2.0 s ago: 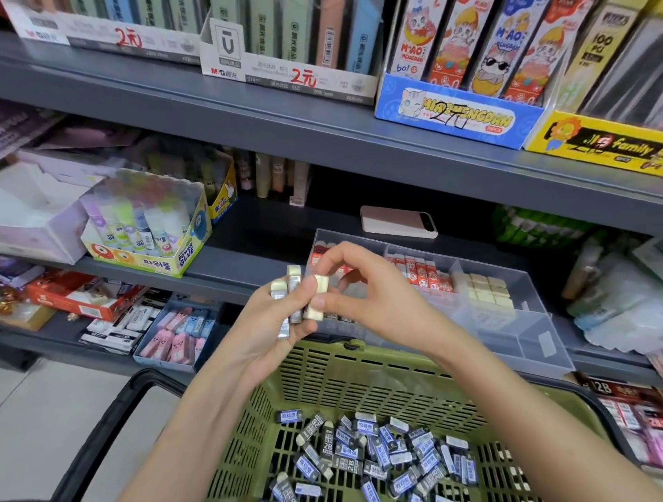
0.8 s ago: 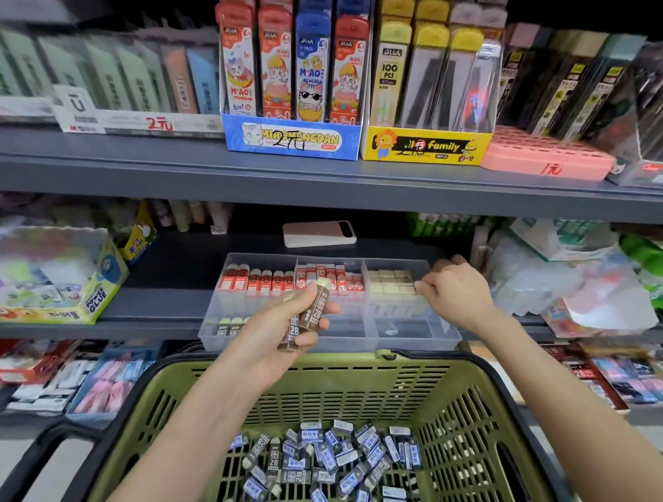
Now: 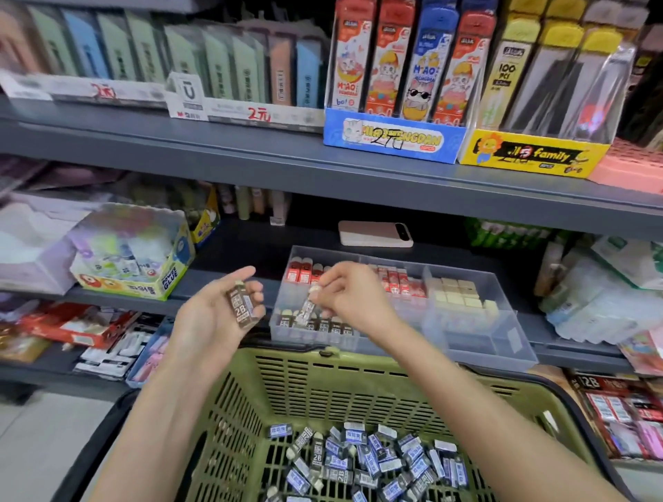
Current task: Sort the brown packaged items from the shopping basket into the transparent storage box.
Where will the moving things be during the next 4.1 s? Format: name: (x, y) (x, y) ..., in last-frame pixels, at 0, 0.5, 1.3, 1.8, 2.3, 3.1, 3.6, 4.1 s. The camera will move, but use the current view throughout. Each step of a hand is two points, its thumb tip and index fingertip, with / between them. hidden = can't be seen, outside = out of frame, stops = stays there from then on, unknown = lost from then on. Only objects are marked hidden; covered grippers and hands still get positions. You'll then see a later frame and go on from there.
brown 2B eraser: (307, 308) (285, 317) stops
brown 2B eraser: (241, 304) (256, 300) (309, 305) (296, 313) (296, 320) stops
left hand: (236, 277)/(257, 270) (252, 281)/(255, 273) (272, 300)/(270, 280) (277, 314)/(276, 293) (267, 391)/(275, 381) (285, 403)/(293, 396) (309, 423)/(317, 431) (283, 407)/(281, 407)
right hand: (311, 298)/(319, 289) (282, 304)/(290, 317) (311, 301)/(308, 288) (297, 306)/(308, 319) (315, 469)/(302, 426) (306, 463)/(323, 446) (303, 460)/(304, 433) (319, 465)/(330, 472)

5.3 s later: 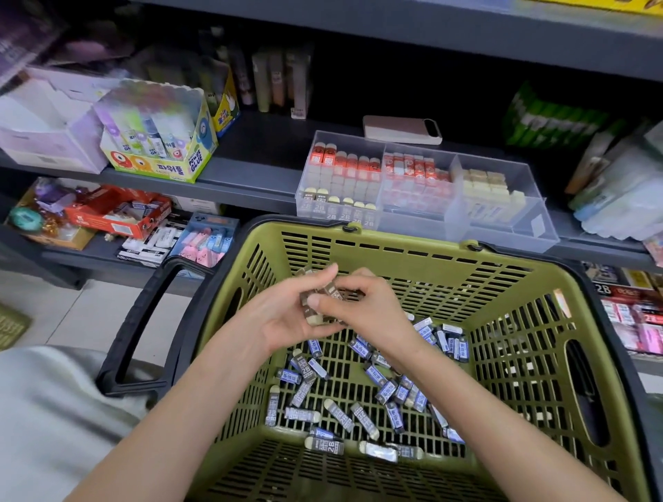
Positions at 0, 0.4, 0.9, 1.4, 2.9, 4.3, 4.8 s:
brown 2B eraser: hidden hidden hidden hidden (336, 415) (351, 185) (335, 202)
left hand: (344, 272)/(346, 283) (292, 230)/(301, 255) (297, 237)/(306, 256) (318, 273)/(304, 263) (320, 258)/(319, 256) (291, 168)/(265, 163) (286, 165)/(265, 166)
right hand: (305, 298)/(308, 285) (296, 361)/(315, 351) (302, 396)/(293, 378) (335, 317)/(347, 338) (334, 426)/(335, 396) (353, 182)/(359, 180) (335, 197)/(338, 198)

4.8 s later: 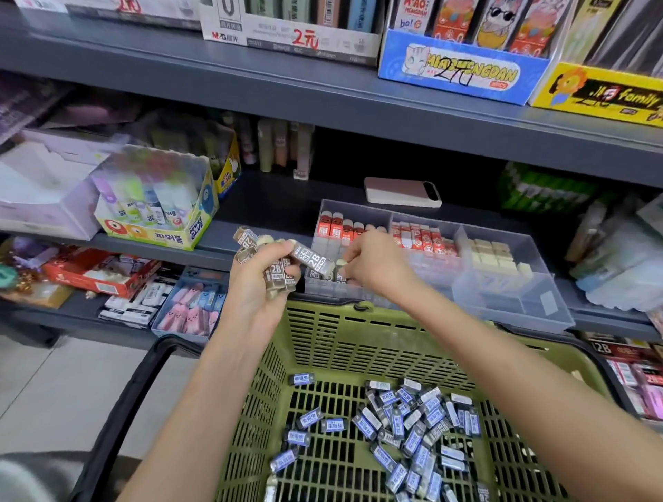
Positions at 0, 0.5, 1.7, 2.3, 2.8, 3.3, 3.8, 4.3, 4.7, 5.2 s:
brown 2B eraser: (310, 258) (318, 268) (357, 276) stops
brown 2B eraser: (275, 275) (278, 278) (281, 281) (281, 282) (288, 277) (372, 255) (368, 278) stops
brown 2B eraser: hidden hidden hidden hidden hidden (298, 287) (299, 286) (296, 284) (298, 286) (378, 273)
left hand: (296, 245)/(274, 245) (304, 249)/(280, 244) (303, 255)/(285, 247) (303, 253)/(285, 247) (273, 224)/(313, 236) (312, 246)/(312, 255) (312, 245)/(312, 254) (303, 242)/(307, 252) (283, 231)/(308, 253) (280, 232)/(297, 250)
right hand: (342, 267)/(345, 268) (318, 246)/(316, 255) (350, 262)/(354, 264) (348, 269)/(346, 256) (288, 271)/(282, 241) (366, 241)/(374, 241) (355, 267)/(363, 264) (357, 262)/(350, 256) (294, 272)/(296, 263) (364, 258)/(363, 252)

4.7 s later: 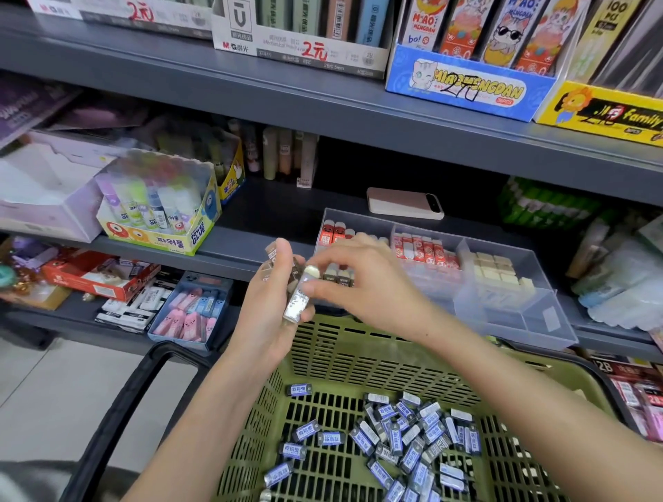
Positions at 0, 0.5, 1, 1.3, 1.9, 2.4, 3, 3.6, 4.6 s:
brown 2B eraser: (299, 296) (380, 284) (381, 290) stops
brown 2B eraser: hidden hidden hidden (288, 258) (317, 255) (336, 245) (317, 277) stops
brown 2B eraser: hidden hidden hidden hidden hidden hidden (275, 254) (340, 248) hidden
left hand: (286, 239)/(310, 262) (283, 241)/(299, 258) (283, 243)/(300, 261) (273, 239)/(312, 261) (303, 257)/(311, 261) (270, 244)/(277, 248) (273, 241)/(280, 245) (257, 236)/(286, 251) (269, 242)/(269, 251)
right hand: (296, 281)/(298, 272) (366, 269)/(365, 263) (369, 270)/(375, 273) (360, 246)/(363, 252) (321, 272)/(324, 252) (338, 244)/(340, 231) (315, 267)/(316, 270) (345, 234)/(345, 235) (283, 264)/(291, 272)

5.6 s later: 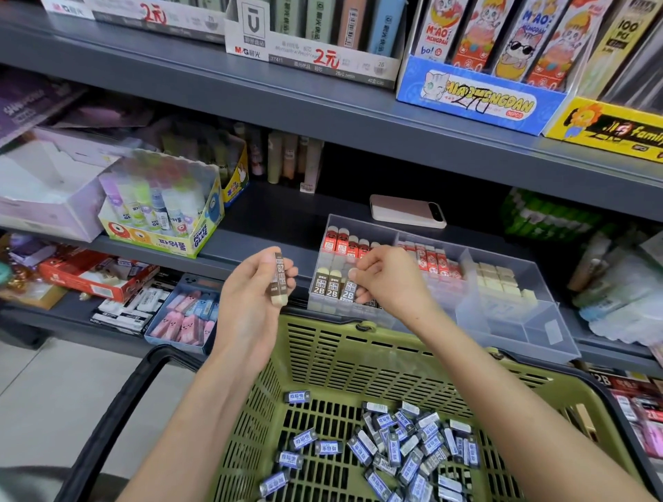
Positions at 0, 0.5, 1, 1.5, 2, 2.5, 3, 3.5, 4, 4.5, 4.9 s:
brown 2B eraser: (279, 279) (302, 264) (349, 263) (362, 292) stops
bunch of brown erasers: hidden hidden hidden hidden hidden hidden outside outside outside (312, 432) (300, 447)
left hand: (271, 255)/(284, 248) (295, 255)/(306, 261) (299, 254)/(329, 256) (349, 311)/(339, 299) (349, 313)/(340, 299) (333, 329)/(329, 301) (281, 463)/(280, 424) (258, 447)/(261, 419) (256, 440)/(261, 419) (356, 441)/(340, 396) (306, 422)/(315, 410)
right hand: (350, 270)/(352, 270) (322, 260)/(319, 236) (333, 277)/(342, 267) (359, 275)/(367, 278) (361, 273)/(360, 284) (348, 419)/(346, 412) outside outside outside (316, 466)/(335, 492) outside

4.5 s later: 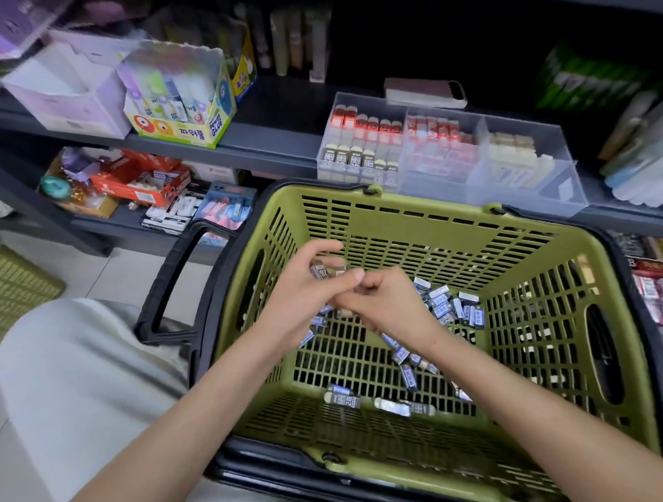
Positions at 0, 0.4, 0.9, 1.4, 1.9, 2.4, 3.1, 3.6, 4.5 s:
bunch of brown erasers: (325, 272) (318, 290) (338, 324) (363, 365) (358, 405) (396, 344) (377, 322) (394, 349) (396, 280)
brown 2B eraser: (342, 400) (342, 400) (362, 313) hidden hidden hidden hidden hidden hidden
brown 2B eraser: (420, 409) (420, 409) (420, 409) (420, 409) (431, 419) (420, 326) hidden hidden hidden
brown 2B eraser: (481, 377) (481, 377) (481, 377) (481, 377) (481, 377) (481, 377) (467, 361) (450, 321) (446, 270)
left hand: (361, 275)/(348, 247) (323, 273)/(329, 263) (383, 282)/(360, 289) (395, 366)/(394, 360) (401, 412)/(395, 400) (436, 322)/(428, 321) (413, 303)/(405, 307) (431, 349)/(439, 319) (431, 277)/(424, 262)
right hand: (330, 297)/(346, 315) (352, 382)/(357, 376) (371, 329)/(368, 320) (429, 388)/(426, 390) (417, 412)/(423, 408) (422, 330)/(421, 331) (462, 346)/(471, 354) (443, 324)/(440, 314) (418, 240)/(419, 241)

